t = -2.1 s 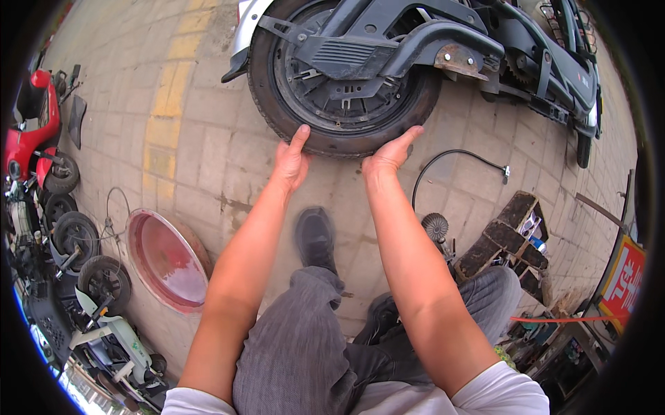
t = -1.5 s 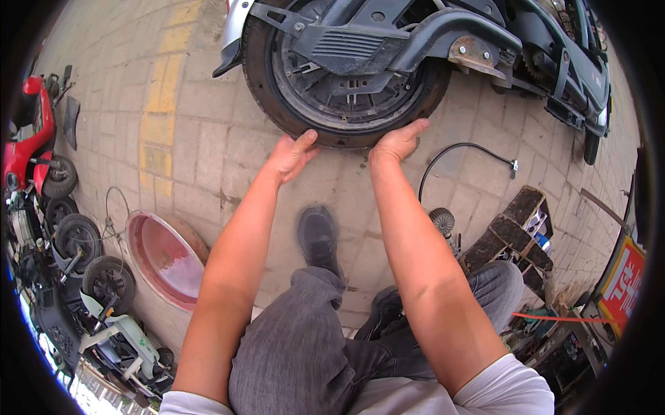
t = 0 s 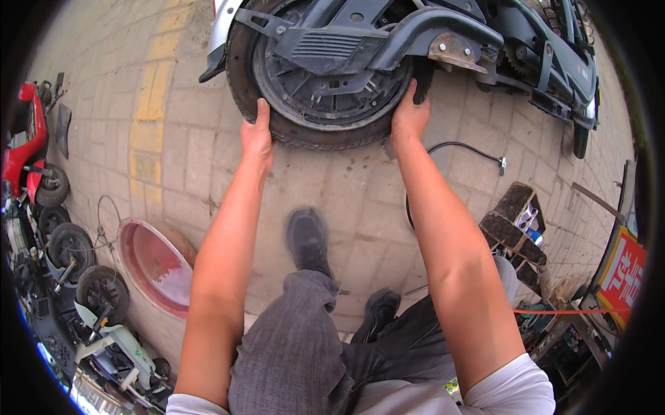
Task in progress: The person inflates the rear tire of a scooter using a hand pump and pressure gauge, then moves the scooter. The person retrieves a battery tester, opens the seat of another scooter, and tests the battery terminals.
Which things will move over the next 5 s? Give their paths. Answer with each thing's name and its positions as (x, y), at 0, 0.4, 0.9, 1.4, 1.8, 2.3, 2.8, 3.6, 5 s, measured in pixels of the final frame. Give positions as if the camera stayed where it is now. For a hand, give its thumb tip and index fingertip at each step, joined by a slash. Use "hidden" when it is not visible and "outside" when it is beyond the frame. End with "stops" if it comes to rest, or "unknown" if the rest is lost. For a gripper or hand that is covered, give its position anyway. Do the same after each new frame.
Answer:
tire inflator with pressure gauge and black hose: (408, 207) (408, 207) (408, 207) (408, 207) (408, 207) (408, 207) (408, 207) (408, 207) (411, 181)
left hand: (261, 98)/(264, 98) (251, 78)/(254, 84) (251, 63)/(250, 73) (238, 68)/(253, 68) (269, 104)/(286, 98) (258, 94)/(280, 95) (245, 70)/(266, 79) (280, 111)/(297, 112) (248, 87)/(270, 87)
right hand: (411, 78)/(414, 88) (419, 65)/(418, 77) (419, 57)/(415, 61) (419, 63)/(411, 68) (408, 92)/(397, 98) (419, 71)/(408, 82) (419, 65)/(409, 76) (404, 115)/(386, 123) (453, 132)/(451, 144)

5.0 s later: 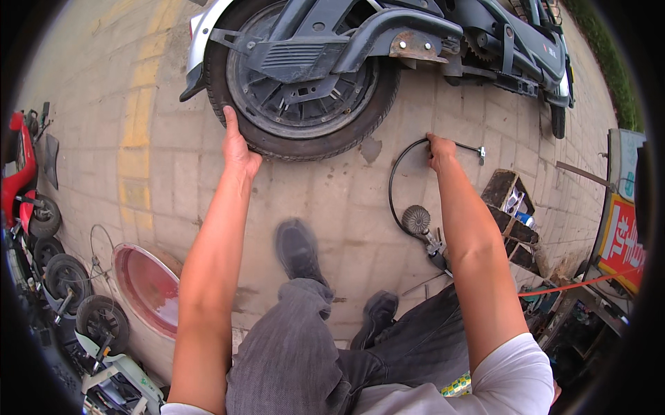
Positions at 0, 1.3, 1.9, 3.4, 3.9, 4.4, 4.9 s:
tire inflator with pressure gauge and black hose: (392, 182) (335, 249) (332, 270) stops
tiny tire valve core: hidden hidden hidden (411, 174) (408, 173) (328, 187) (284, 141)
left hand: (226, 106)/(247, 105) (281, 139)/(279, 128) (292, 141)/(293, 131) (295, 169)/(296, 169) (298, 181)/(305, 180) (327, 190)/(327, 179) (286, 147)/(287, 140)
right hand: (429, 130)/(429, 141) (332, 214)/(320, 236) (302, 137)/(304, 126) (410, 179)/(412, 175) (402, 174)/(407, 174) (330, 183)/(330, 188) (433, 209)/(425, 204)

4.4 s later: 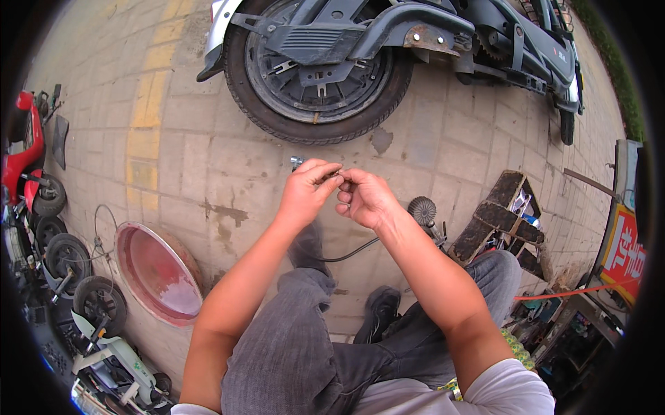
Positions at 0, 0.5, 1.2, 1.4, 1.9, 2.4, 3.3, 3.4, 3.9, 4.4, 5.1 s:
tiny tire valve core: (339, 173) (298, 126) (302, 130) (308, 124) (306, 121) (317, 143) (312, 129) (312, 130) (314, 129) (314, 123) hidden
small metal valve core tool: hidden hidden (527, 250) (497, 236) (443, 216) (320, 147) (315, 135) (315, 136) (315, 133) (314, 127) (313, 127)
left hand: (337, 176)/(338, 165) (299, 133)/(300, 126) (302, 133)/(300, 127) (307, 130)/(304, 126) (313, 125)/(304, 121) (314, 144)/(315, 137) (307, 131)/(308, 128) (307, 131)/(308, 130) (311, 130)/(310, 128) (313, 137)/(307, 122) (312, 127)/(311, 138)
right hand: (340, 169)/(341, 174) (442, 201)/(433, 196) (532, 254)/(528, 246) (504, 243)/(497, 237) (448, 214)/(428, 217) (319, 152)/(323, 140) (314, 140)/(316, 129) (313, 139)/(316, 126) (319, 131)/(319, 133) (315, 124)/(318, 128) (316, 124)/(317, 129)

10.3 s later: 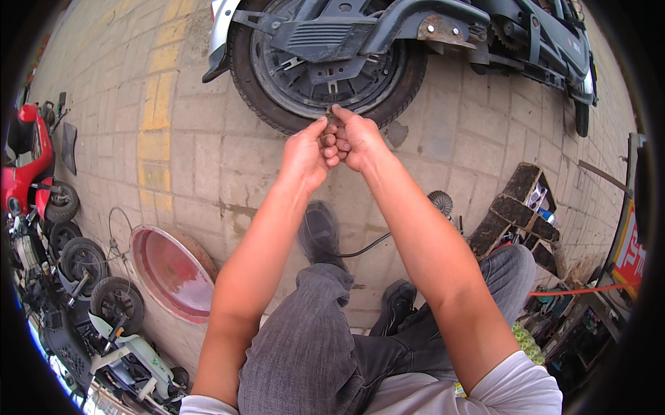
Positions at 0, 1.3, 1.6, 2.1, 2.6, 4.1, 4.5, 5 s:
small metal valve core tool: (330, 118) hidden (331, 125) hidden hidden (374, 192) (548, 261) hidden
left hand: (322, 117)/(331, 130) (325, 124)/(314, 129) (322, 120)/(333, 132) (323, 120)/(332, 133) (328, 120)/(331, 139) (361, 182)/(355, 198) (301, 168)/(289, 168) (315, 176)/(313, 176)
right hand: (331, 110)/(332, 124) (324, 108)/(327, 121) (327, 109)/(329, 122) (327, 108)/(328, 122) (324, 108)/(327, 121) (387, 183)/(387, 192) (552, 261)/(547, 266) (475, 231)/(480, 231)

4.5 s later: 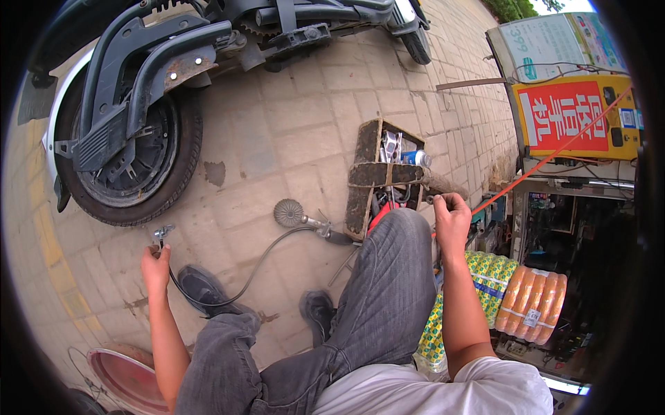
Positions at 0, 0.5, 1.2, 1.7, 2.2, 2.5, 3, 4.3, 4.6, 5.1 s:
scooter rear wheel with black tire: (127, 147) (127, 147) (127, 147) (127, 147) (127, 147) (127, 147) (120, 149) (135, 134) stops
tire inflator with pressure gauge and black hose: (249, 282) (241, 295) (227, 283) (222, 283) (226, 283) (227, 281) (229, 280) (246, 266) (240, 274) (234, 279)
left hand: (164, 244)/(158, 248) (170, 247)/(170, 247) (158, 217)/(164, 216) (137, 201)/(149, 195) (145, 210)/(150, 199) (143, 211)/(156, 205) (125, 208)/(143, 196) (107, 201)/(117, 178) (106, 201)/(117, 178) (94, 205)/(111, 195)
right hand: (436, 194)/(434, 202) (323, 220)/(332, 216) (148, 219)/(151, 208) (142, 204)/(146, 202) (150, 213)/(146, 200) (157, 199)/(158, 184) (143, 207)/(148, 188) (290, 239)/(294, 217) (277, 253)/(277, 236) (275, 252)/(276, 215)

